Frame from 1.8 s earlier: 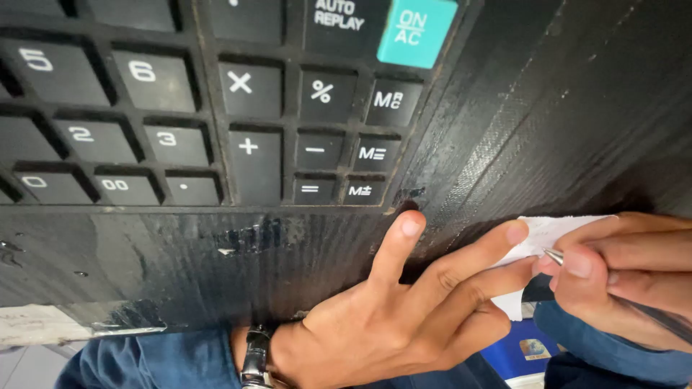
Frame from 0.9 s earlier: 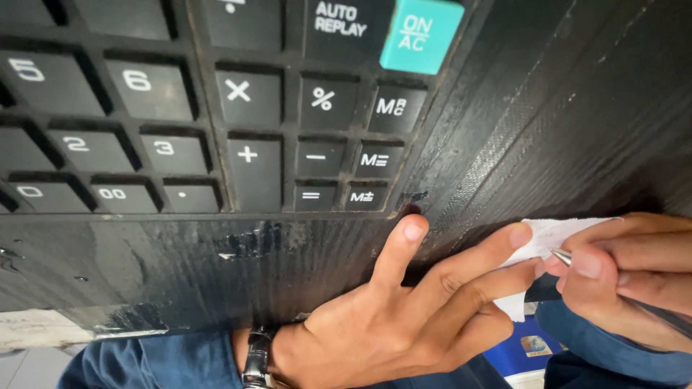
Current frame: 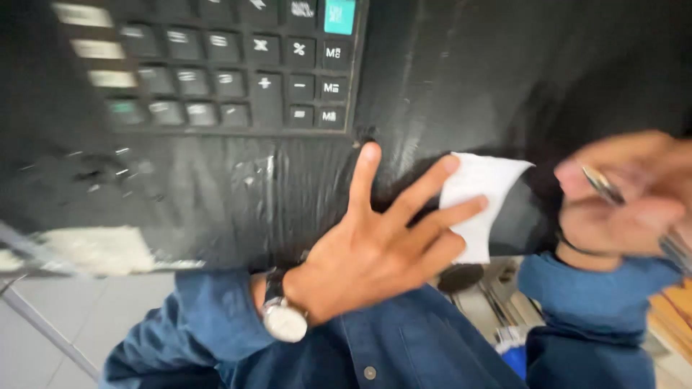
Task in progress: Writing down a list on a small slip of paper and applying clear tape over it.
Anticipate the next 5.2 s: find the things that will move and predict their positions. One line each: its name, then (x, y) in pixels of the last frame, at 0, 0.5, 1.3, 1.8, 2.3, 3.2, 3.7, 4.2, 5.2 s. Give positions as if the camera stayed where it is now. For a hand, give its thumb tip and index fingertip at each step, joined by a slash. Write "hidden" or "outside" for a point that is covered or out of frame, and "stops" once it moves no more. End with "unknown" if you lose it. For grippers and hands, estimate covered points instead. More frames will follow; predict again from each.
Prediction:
white paper slip: (479, 200) (485, 223) (487, 234) (484, 222) (486, 204) stops
silver ballpoint pen: (638, 219) (549, 222) (589, 235) (576, 223) (566, 159) (564, 175) (562, 177) (563, 178) (568, 191)
left hand: (454, 229)/(437, 234) (458, 252)/(443, 257) (448, 248)/(444, 251) (458, 249)/(440, 244) (466, 237)/(441, 236) (456, 239)/(447, 232) (456, 240)/(442, 236) (457, 242)/(441, 235) (453, 240)/(433, 241)
right hand: (668, 222)/(581, 198) (503, 185)/(530, 187) (603, 237)/(497, 189) (519, 215)/(500, 197) (489, 128)/(528, 155) (469, 143)/(512, 174) (466, 145)/(508, 172) (467, 147)/(506, 170) (474, 157)/(515, 184)

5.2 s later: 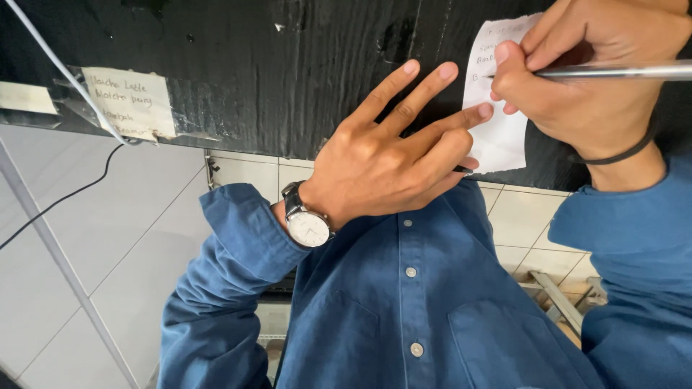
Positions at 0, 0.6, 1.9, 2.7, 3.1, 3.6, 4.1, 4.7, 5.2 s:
white paper slip: (497, 97) (497, 99) (497, 102) (495, 98) (495, 102) (491, 108) (499, 112) stops
silver ballpoint pen: (597, 73) (599, 77) (598, 82) (602, 75) (606, 87) (589, 106) (585, 105) (574, 101) (581, 95)
left hand: (465, 148)/(441, 143) (466, 149)/(438, 144) (470, 150)/(440, 144) (469, 150)/(438, 144) (465, 149)/(435, 147) (470, 150)/(440, 148) (466, 159)/(454, 156) (463, 146)/(443, 158) (472, 163)/(438, 171)
right hand: (490, 51)/(535, 73) (498, 50)/(542, 74) (501, 47)/(539, 74) (509, 41)/(553, 73) (532, 43)/(577, 63) (476, 68)/(524, 99) (489, 71)/(512, 106) (478, 75)/(522, 96) (492, 66)/(539, 81)

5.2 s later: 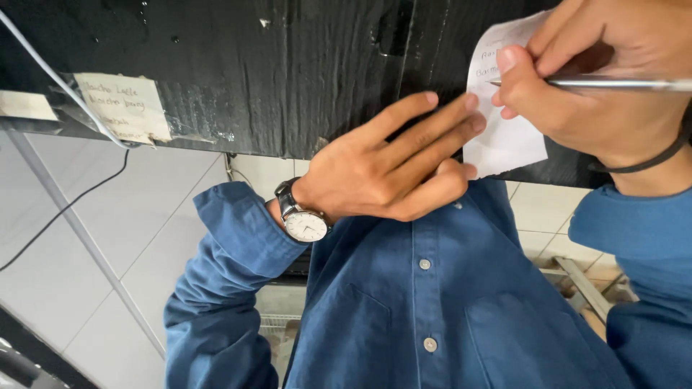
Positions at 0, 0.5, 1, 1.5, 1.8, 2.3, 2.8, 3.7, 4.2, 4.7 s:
silver ballpoint pen: (600, 83) (608, 82) (593, 92) (589, 95) (588, 95) (587, 98) (589, 103) (596, 101) stops
left hand: (474, 159)/(437, 169) (463, 174)/(436, 176) (463, 178)/(445, 171) (469, 182)/(491, 148) (466, 178)/(476, 158) (469, 176)/(480, 154) (467, 174)/(467, 161) (471, 179)/(489, 151) (470, 181)/(479, 156) (472, 180)/(477, 156)
right hand: (501, 50)/(553, 68) (490, 53)/(538, 73) (487, 70)/(545, 90) (496, 70)/(550, 91) (492, 71)/(548, 94) (491, 73)/(545, 97) (494, 70)/(545, 102) (504, 70)/(557, 96) (507, 76)/(558, 100) (504, 75)/(553, 93)

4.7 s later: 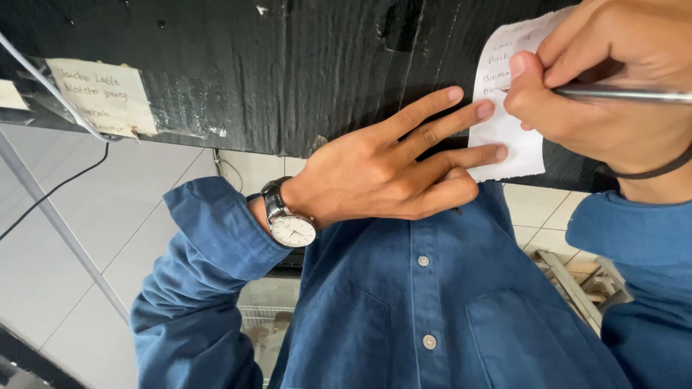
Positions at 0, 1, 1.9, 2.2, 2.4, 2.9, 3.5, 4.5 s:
white paper slip: (506, 102) (506, 105) (507, 106) (507, 104) (506, 102) (507, 102) (516, 115) (517, 127)
silver ballpoint pen: (605, 94) (606, 98) (609, 96) (605, 95) (604, 93) (603, 99) (661, 76) (633, 198)
left hand: (472, 176)/(478, 151) (470, 176)/(458, 164) (473, 181)/(489, 150) (474, 181)/(492, 147) (473, 178)/(489, 147) (473, 178)/(491, 146) (470, 179)/(470, 163) (459, 167)/(457, 166)
right hand: (507, 63)/(558, 84) (517, 66)/(570, 93) (533, 63)/(588, 72) (528, 67)/(584, 69) (535, 62)/(586, 66) (527, 67)/(581, 74) outside/(610, 109) (589, 210)/(537, 162)

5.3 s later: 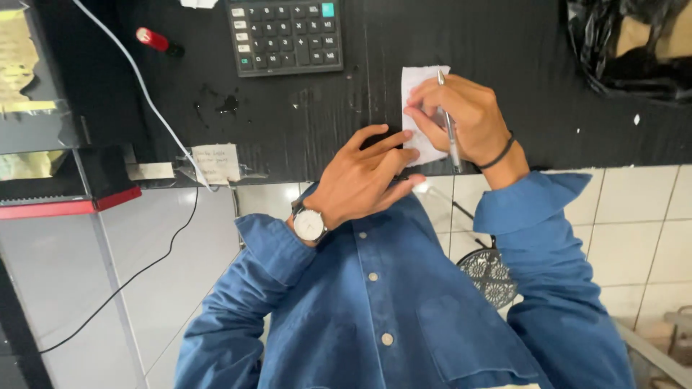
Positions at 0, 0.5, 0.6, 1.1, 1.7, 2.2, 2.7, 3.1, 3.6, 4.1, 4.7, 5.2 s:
white paper slip: (425, 113) (414, 112) (405, 109) (410, 127) (401, 119) (386, 103) (392, 106) (400, 106) (393, 107) stops
silver ballpoint pen: (449, 121) (466, 108) (450, 115) (524, 154) (459, 102) (459, 84) (448, 87) (457, 89) (439, 92) (436, 95) stops
left hand: (423, 178)/(396, 171) (410, 156)/(401, 161) (406, 151)/(394, 162) (402, 167)/(389, 159) (399, 165)/(387, 167) (395, 156)/(378, 159) (397, 161)/(388, 160) (405, 170)/(408, 153) (412, 169)/(407, 133) (405, 163)/(404, 137) (413, 168)/(407, 133) (408, 163)/(408, 139)
right hand: (412, 106)/(434, 116) (422, 99)/(445, 106) (409, 105)/(430, 111) (533, 149)/(481, 124) (399, 106)/(419, 106) (397, 80)/(423, 82) (395, 87)/(419, 86) (395, 89)/(416, 89) (386, 93)/(414, 98) (393, 93)/(418, 97) stops

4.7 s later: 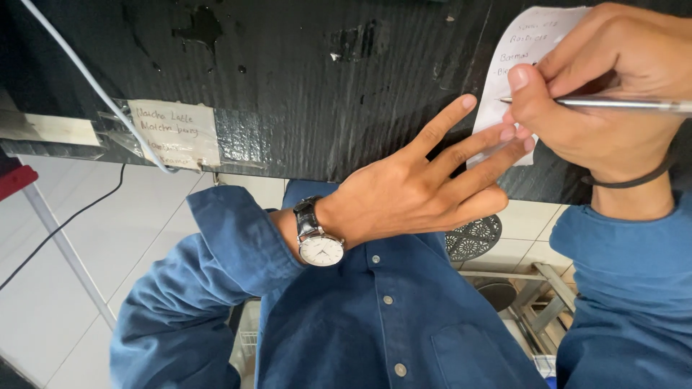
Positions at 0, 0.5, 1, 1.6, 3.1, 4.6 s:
left hand: (509, 199)/(524, 148) (506, 192)/(520, 154) (511, 195)/(521, 150) (508, 195)/(518, 154) (511, 193)/(521, 163) (514, 190)/(512, 157)
right hand: (513, 65)/(569, 101) (518, 65)/(572, 98) (519, 60)/(570, 92) (521, 55)/(573, 89) (525, 70)/(573, 90) (536, 74)/(576, 98)

